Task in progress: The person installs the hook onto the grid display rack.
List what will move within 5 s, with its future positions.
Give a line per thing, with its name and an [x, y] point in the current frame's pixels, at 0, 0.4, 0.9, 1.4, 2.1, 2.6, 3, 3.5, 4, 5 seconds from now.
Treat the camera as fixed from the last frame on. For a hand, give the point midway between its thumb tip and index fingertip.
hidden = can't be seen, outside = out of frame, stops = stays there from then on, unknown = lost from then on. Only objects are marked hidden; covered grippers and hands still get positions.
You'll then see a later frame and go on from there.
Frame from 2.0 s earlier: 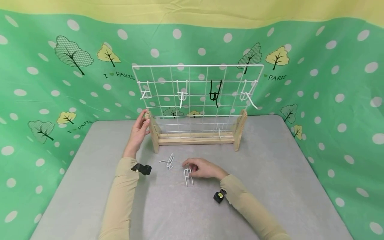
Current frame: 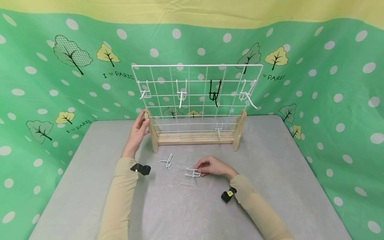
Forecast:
white wire hook: [193, 173] [194, 168] [195, 163] [197, 159] [198, 154] [199, 150] [199, 143] [199, 137] [197, 132] [197, 129]
right hand: [195, 173] [196, 170] [197, 166] [199, 162] [200, 158] [201, 153] [201, 148] [200, 141] [198, 135] [197, 131]

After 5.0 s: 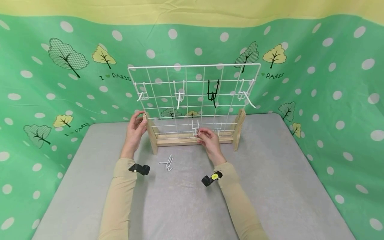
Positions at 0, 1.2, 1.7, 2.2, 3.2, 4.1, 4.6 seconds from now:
right hand: [196, 132] [196, 142] [197, 145] [195, 149] [184, 153] [170, 154] [167, 158]

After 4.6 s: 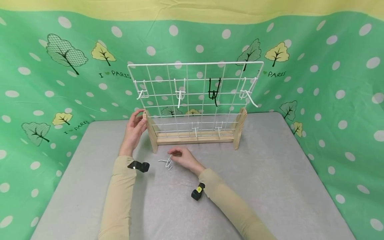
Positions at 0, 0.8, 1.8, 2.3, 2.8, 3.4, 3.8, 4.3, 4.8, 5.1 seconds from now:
white wire hook: [168, 161] [166, 166] [168, 166] [169, 164] [169, 164] [167, 166] [166, 166] [170, 162] [171, 156] [173, 152]
right hand: [167, 157] [169, 162] [170, 164] [174, 161] [174, 163] [170, 163] [167, 164] [170, 159] [173, 153] [174, 150]

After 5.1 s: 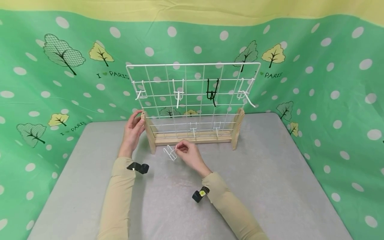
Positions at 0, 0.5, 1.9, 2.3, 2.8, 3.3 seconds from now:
white wire hook: [171, 153] [172, 149] [171, 132] stops
right hand: [173, 151] [174, 147] [173, 131] [170, 127] [167, 130] [164, 136]

